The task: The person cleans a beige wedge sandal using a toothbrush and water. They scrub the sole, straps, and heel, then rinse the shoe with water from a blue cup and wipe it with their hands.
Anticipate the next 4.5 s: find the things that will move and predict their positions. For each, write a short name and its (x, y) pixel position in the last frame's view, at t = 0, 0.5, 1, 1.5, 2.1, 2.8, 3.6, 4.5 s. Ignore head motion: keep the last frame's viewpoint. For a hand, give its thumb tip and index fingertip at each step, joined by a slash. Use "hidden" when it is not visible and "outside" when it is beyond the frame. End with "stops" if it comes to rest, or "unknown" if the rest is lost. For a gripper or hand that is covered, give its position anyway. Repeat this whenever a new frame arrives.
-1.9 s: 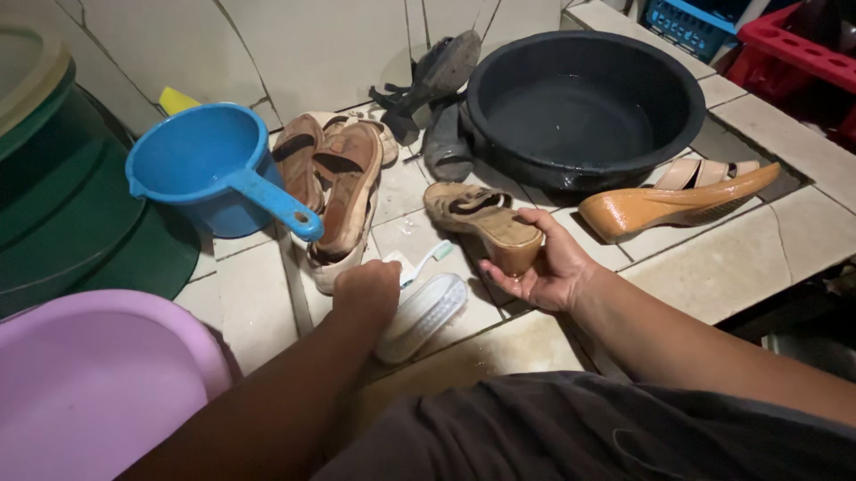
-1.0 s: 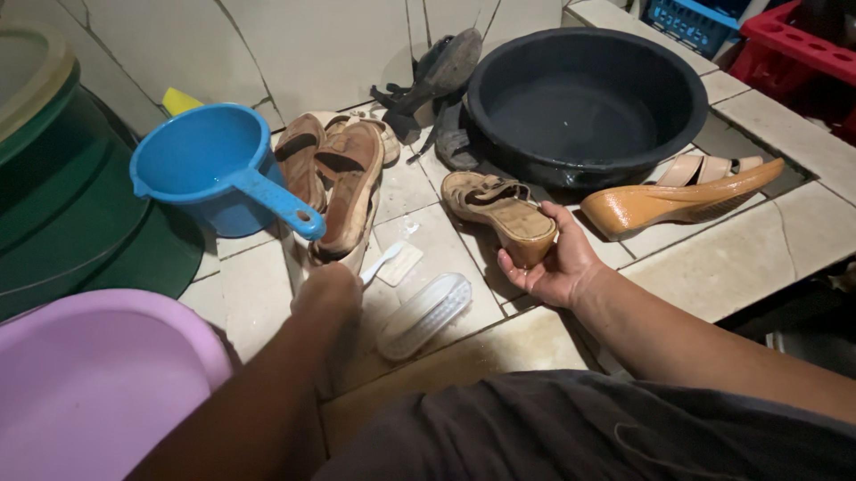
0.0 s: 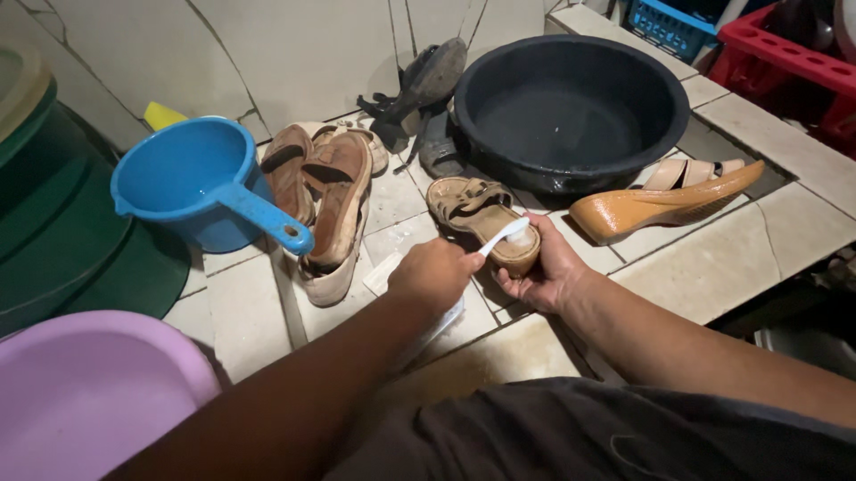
white toothbrush: (495, 239) (493, 227) (503, 246) (505, 253) (478, 240) (502, 223) (474, 240) (504, 248)
left hand: (481, 259)/(463, 274) (482, 242)/(455, 256) (476, 280)/(476, 276) (483, 274)/(465, 289) (468, 255)/(450, 275) (491, 240)/(471, 255) (461, 265)/(448, 268) (493, 271)/(477, 271)

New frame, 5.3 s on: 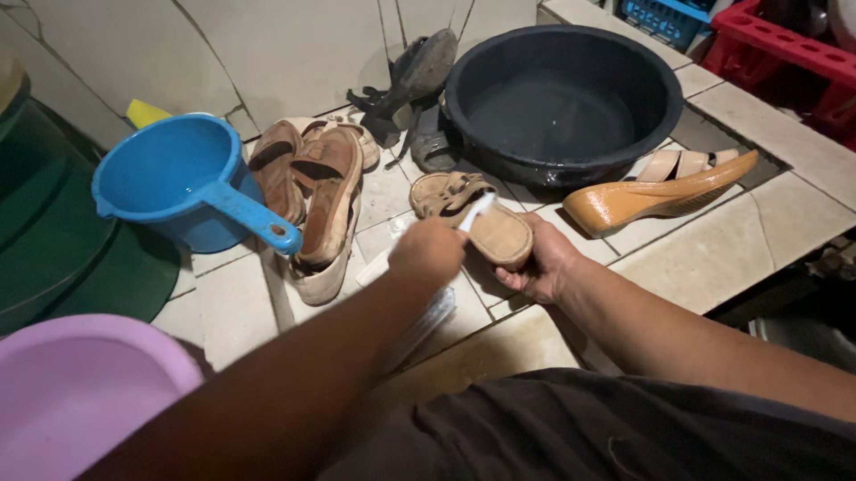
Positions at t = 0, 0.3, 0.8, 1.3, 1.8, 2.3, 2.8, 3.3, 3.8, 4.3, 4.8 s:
beige wedge sandal with buckle: (475, 216) (473, 218) (477, 217) (480, 218) (477, 217) (487, 200) (479, 212) (477, 212) (482, 213) stops
white toothbrush: (471, 216) (455, 221) (452, 234) (455, 233) (445, 228) (481, 228) (477, 221) (493, 223) (433, 199) (440, 197) (439, 202)
left hand: (467, 231)/(450, 239) (456, 238)/(438, 249) (443, 253)/(423, 271) (447, 252)/(427, 271) (440, 243)/(419, 257) (461, 258)/(464, 256) (467, 238)/(443, 257) (476, 245)/(458, 263) (425, 220)/(413, 240) (431, 216)/(419, 236) (429, 223)/(415, 248)
right hand: (512, 213)/(490, 230) (514, 218)/(499, 225) (514, 217)/(492, 229) (520, 222)/(494, 231) (522, 208)/(493, 229) (504, 242)/(535, 203) (503, 261)/(522, 201) (502, 261)/(526, 201) (505, 260)/(523, 203) (506, 256)/(525, 204) (509, 253)/(530, 204)

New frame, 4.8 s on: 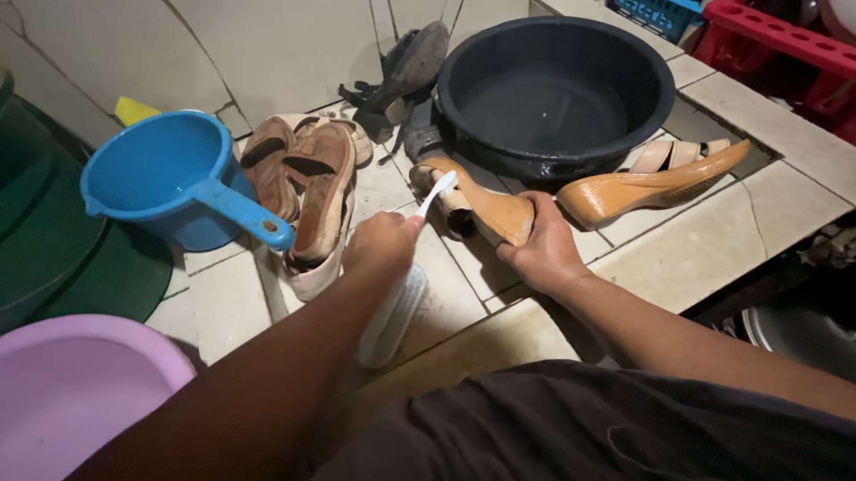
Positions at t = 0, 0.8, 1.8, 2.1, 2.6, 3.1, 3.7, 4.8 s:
beige wedge sandal with buckle: (476, 202) (479, 201) (483, 206) (478, 216) (476, 205) (475, 204) (462, 200) (448, 194)
white toothbrush: (431, 198) (415, 180) (420, 176) (424, 179) (450, 206) (382, 232) (367, 274) (367, 274)
blue plastic water dipper: (166, 178) (166, 178) (166, 178) (166, 178) (166, 178) (166, 178) (166, 178) (211, 149)
left hand: (421, 219)/(408, 245) (410, 194)/(396, 215) (409, 194)/(405, 221) (417, 198)/(401, 219) (436, 222)/(419, 242) (369, 256)/(361, 259) (313, 246)/(320, 248) (268, 202)/(266, 199)
right hand: (503, 247)/(522, 197) (508, 249)/(523, 198) (518, 247)/(527, 202) (520, 248)/(516, 215) (522, 195)/(508, 226) (534, 205)/(543, 212) (478, 187)/(474, 188) (441, 179)/(434, 187)

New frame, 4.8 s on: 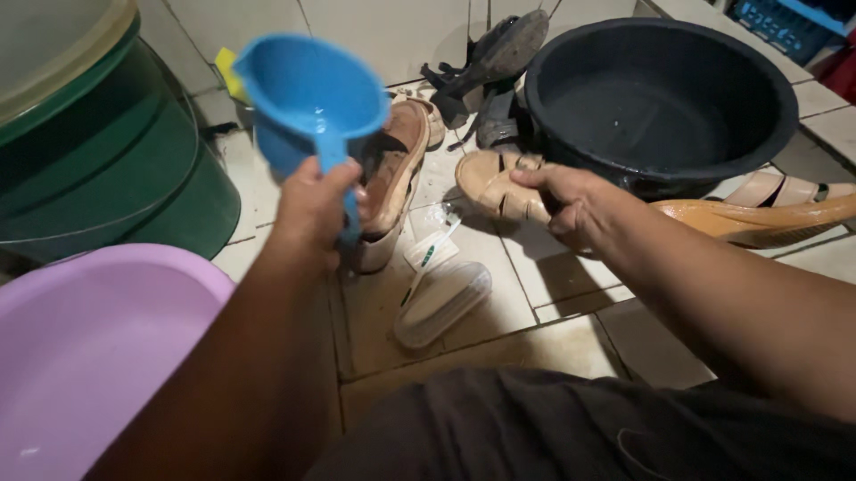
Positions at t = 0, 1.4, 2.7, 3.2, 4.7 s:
beige wedge sandal with buckle: (522, 191) (539, 176) (568, 198) (557, 195) (550, 194)
white toothbrush: (427, 257) (427, 257) (423, 245) (460, 199) (522, 211)
blue plastic water dipper: (313, 104) (256, 123) (263, 127) stops
left hand: (355, 165)/(352, 162) (279, 151)/(301, 152) (401, 270)/(396, 266) (434, 242)/(435, 240) (495, 234)/(483, 254)
right hand: (517, 174)/(507, 181) (575, 123)/(520, 141) (601, 163)/(558, 167) (639, 127)/(535, 157) (659, 134)/(528, 160)

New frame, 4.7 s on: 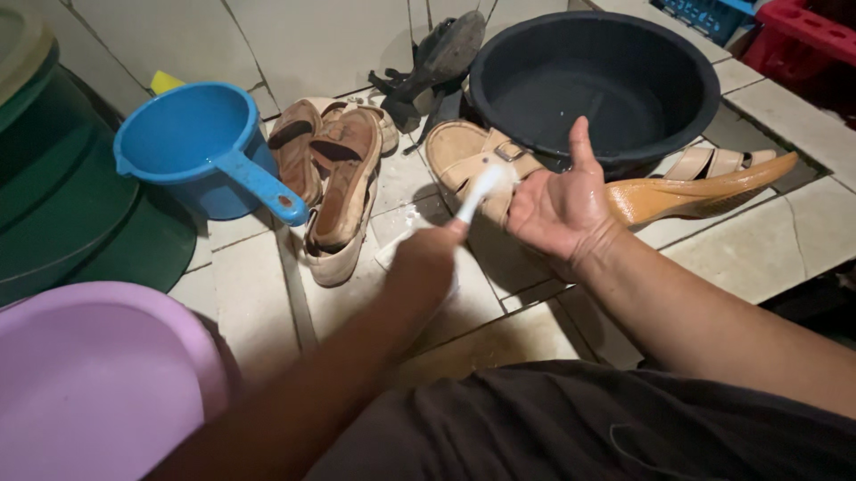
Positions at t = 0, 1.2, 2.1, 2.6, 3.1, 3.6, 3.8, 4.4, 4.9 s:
beige wedge sandal with buckle: (498, 180) (498, 194) (503, 201) (509, 205) (522, 213) (520, 217) (515, 220) (502, 217) (506, 219)
white toothbrush: (472, 200) (485, 219) (457, 167) (453, 173) (485, 181) (468, 183) (456, 193) (451, 194) (473, 208)
left hand: (452, 226)/(445, 247) (462, 240)/(455, 258) (443, 196)/(447, 204) (446, 200)/(442, 222) (470, 205)/(465, 217) (456, 212)/(454, 218) (438, 231)/(442, 229) (439, 223)/(436, 236) (454, 244)/(455, 253)
right hand: (590, 111)/(473, 150) (575, 135)/(489, 161) (493, 173)/(475, 169) (495, 184)/(477, 178) (486, 202)/(478, 196) (484, 224)/(474, 208) (483, 235)/(475, 222) (506, 187)/(486, 203) (572, 131)/(463, 185)

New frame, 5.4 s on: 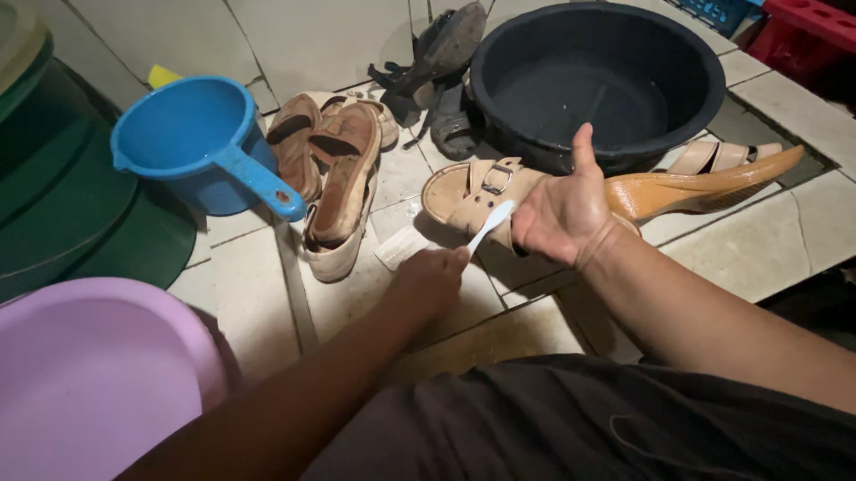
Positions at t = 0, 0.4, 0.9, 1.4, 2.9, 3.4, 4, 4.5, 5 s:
beige wedge sandal with buckle: (511, 204) (504, 208) (507, 214) (536, 202) (567, 211) (565, 219) (546, 226) (518, 198) (512, 194)
white toothbrush: (481, 234) (507, 203) (511, 198) (489, 202) (484, 207) (469, 198) (468, 196) (473, 172) (487, 196)
left hand: (461, 253)/(454, 277) (486, 230)/(483, 240) (493, 222)/(490, 228) (467, 218)/(457, 245) (468, 228)/(462, 233) (452, 207)/(439, 236) (451, 220)/(448, 221) (460, 186)/(448, 209) (465, 210)/(457, 229)
right hand: (596, 117)/(476, 160) (584, 128)/(472, 170) (559, 124)/(450, 183) (482, 213)/(472, 207) (526, 244)/(495, 216) (525, 238)/(501, 220) (523, 229)/(516, 223) (528, 194)/(515, 192) (525, 171)/(523, 178)

